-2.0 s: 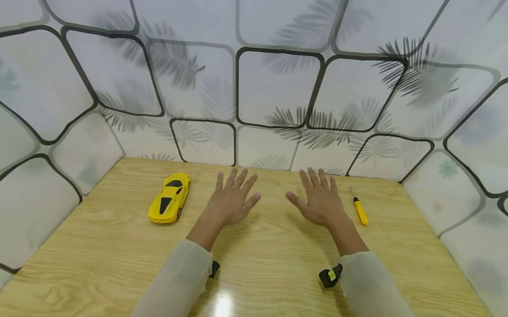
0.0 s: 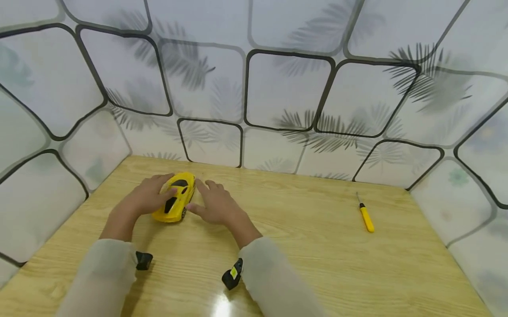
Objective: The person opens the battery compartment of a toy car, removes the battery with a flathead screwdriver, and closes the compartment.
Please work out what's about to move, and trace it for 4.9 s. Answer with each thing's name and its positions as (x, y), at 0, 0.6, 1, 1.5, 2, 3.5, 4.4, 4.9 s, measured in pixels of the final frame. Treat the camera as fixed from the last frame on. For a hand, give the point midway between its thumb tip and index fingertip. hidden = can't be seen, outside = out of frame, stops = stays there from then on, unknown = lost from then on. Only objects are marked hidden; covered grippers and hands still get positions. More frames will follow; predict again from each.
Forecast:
yellow toy car: (175, 197) (175, 197) (175, 198) (180, 197) (191, 199) (238, 201) (277, 209) (282, 211)
left hand: (177, 183) (172, 190) (171, 194) (176, 196) (187, 197) (233, 197) (272, 206) (277, 208)
right hand: (191, 191) (179, 200) (179, 202) (185, 202) (198, 203) (245, 205) (285, 215) (291, 216)

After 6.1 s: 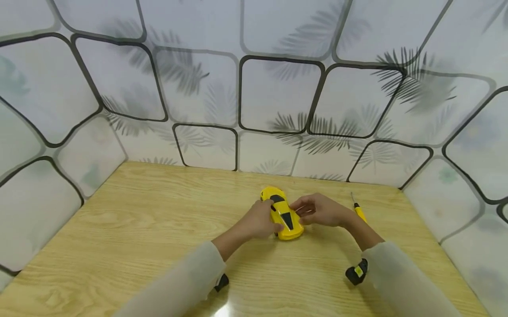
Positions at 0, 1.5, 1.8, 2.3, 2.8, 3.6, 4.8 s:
yellow toy car: (282, 213) (278, 211) (278, 211) (280, 212) (277, 211) (275, 213) (272, 235)
left hand: (278, 214) (268, 202) (265, 204) (261, 211) (265, 207) (263, 213) (253, 241)
right hand: (293, 214) (284, 233) (289, 230) (295, 225) (289, 217) (290, 219) (289, 243)

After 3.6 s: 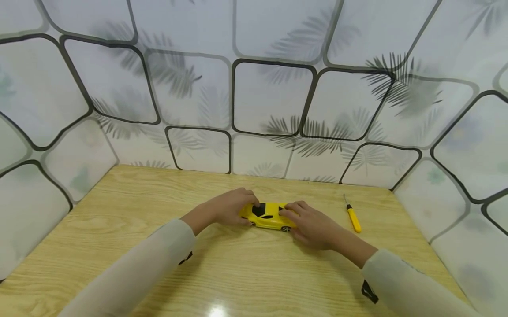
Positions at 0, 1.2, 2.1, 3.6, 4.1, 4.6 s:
yellow toy car: (268, 216) (265, 238) (264, 241) (264, 221) stops
left hand: (256, 216) (246, 244) (245, 246) (246, 212) (245, 208) (242, 209)
right hand: (284, 222) (283, 245) (285, 251) (290, 223) (290, 220) (289, 217)

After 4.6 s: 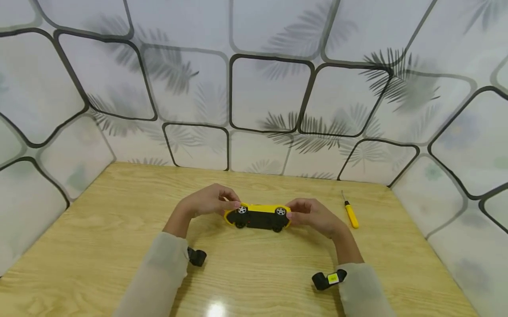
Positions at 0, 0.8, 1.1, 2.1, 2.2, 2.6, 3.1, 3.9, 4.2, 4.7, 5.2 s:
left hand: (240, 206) (233, 213) (232, 211) (234, 201) (234, 201) (234, 199) (235, 197) (243, 195) (251, 204) (252, 212) (251, 213)
right hand: (287, 214) (288, 216) (288, 215) (287, 210) (287, 210) (287, 210) (288, 210) (283, 201) (273, 205) (266, 211) (264, 213)

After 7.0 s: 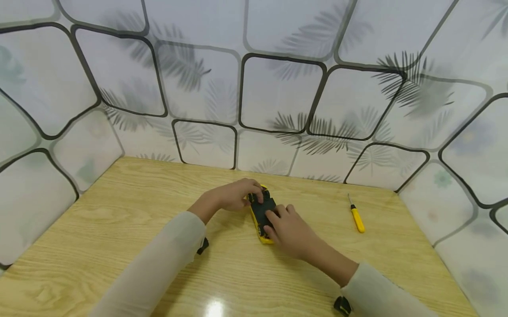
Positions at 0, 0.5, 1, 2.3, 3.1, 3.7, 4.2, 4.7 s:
left hand: (256, 203) (257, 203) (256, 215) (256, 207) stops
right hand: (264, 220) (266, 222) (271, 218) (264, 224) (264, 224) (264, 224) (265, 224) (271, 208)

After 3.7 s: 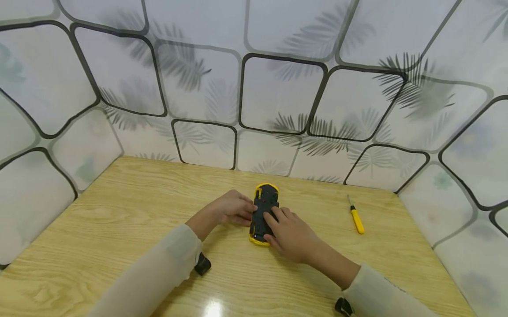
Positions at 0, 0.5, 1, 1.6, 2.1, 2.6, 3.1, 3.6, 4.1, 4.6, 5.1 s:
right hand: (264, 225) (264, 225) (271, 208) (271, 207) (269, 209) (269, 209) (270, 209) (270, 210) (271, 209) stops

